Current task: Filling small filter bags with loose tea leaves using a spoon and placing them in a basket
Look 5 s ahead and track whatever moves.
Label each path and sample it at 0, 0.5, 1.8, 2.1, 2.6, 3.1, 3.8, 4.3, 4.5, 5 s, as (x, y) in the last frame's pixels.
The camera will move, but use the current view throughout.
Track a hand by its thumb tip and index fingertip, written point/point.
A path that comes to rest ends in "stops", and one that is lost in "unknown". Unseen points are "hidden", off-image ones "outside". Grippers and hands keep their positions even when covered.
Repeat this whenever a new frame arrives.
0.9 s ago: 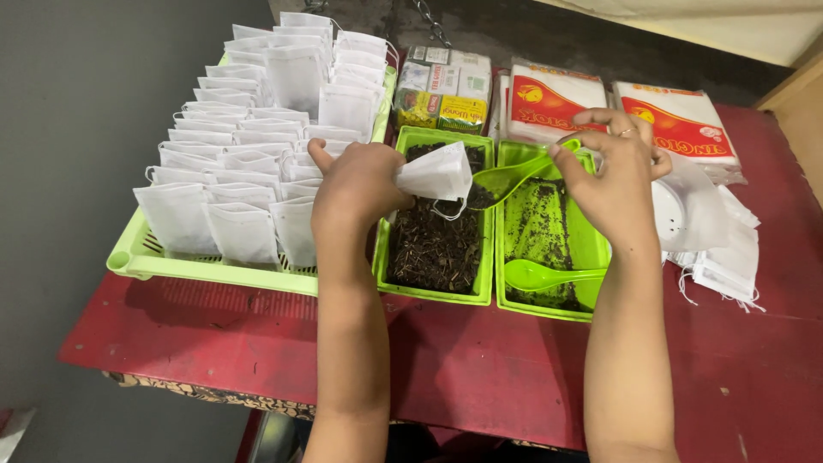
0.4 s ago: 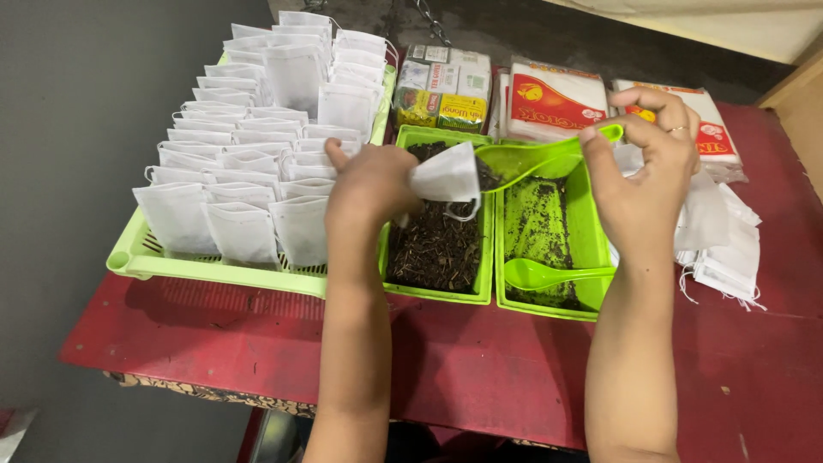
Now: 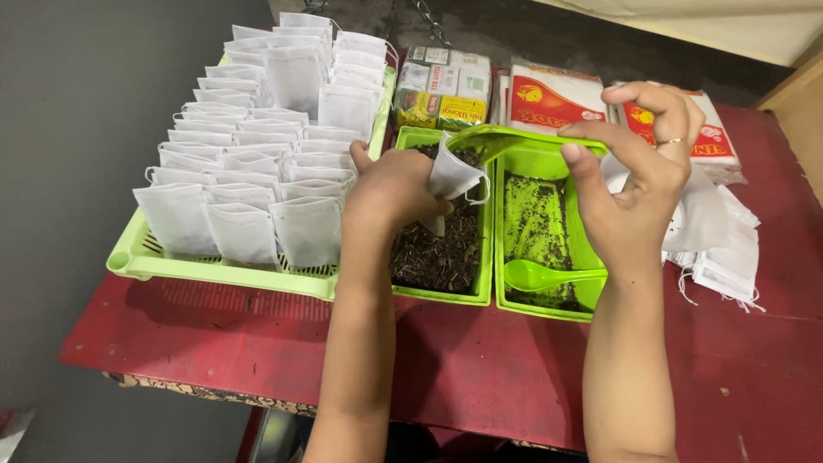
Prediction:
white drawstring filter bag: (447, 180) (430, 171) (495, 171) (508, 165) (518, 140) (537, 136) (538, 148) (526, 121) (534, 114) (538, 116)
green plastic spoon: (514, 138) (524, 119) (466, 217) stops
left hand: (445, 215)/(430, 227) (434, 190)/(417, 202) (493, 208)/(484, 159) (481, 182)/(483, 164) (498, 196)/(489, 157) (507, 203)/(506, 167) (520, 190)/(502, 168) (516, 159)/(508, 142) (515, 179)/(503, 158) (520, 165)/(502, 165)
right hand: (574, 139)/(566, 134) (592, 122)/(589, 116) (516, 158)/(520, 155) (545, 141)/(545, 143) (524, 179)/(527, 151) (530, 155)/(531, 138) (520, 177)/(521, 138) (539, 147)/(533, 149) (542, 138)/(533, 139) (522, 174)/(519, 162)

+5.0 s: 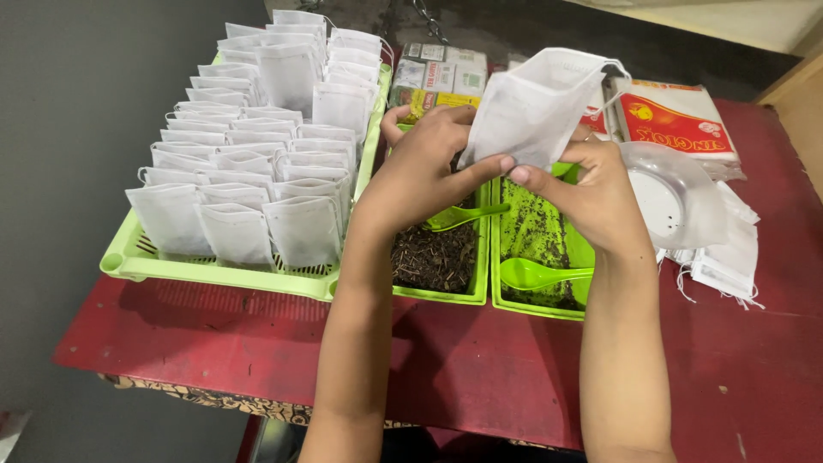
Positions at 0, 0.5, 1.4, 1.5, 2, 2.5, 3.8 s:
white drawstring filter bag: (531, 113) (539, 119) (533, 136) (531, 134) (518, 153) (492, 174) (491, 180)
left hand: (514, 163)/(496, 163) (510, 190)/(492, 177) (506, 158)/(489, 161) (506, 156)/(494, 156) (514, 175)/(496, 146) (486, 150)/(490, 145) (478, 162)/(483, 155)
right hand: (516, 172)/(513, 160) (519, 172)/(508, 158) (521, 158)/(524, 155) (524, 155)/(526, 147) (519, 155)/(533, 141) (595, 127)/(555, 111) (521, 158)/(522, 152)

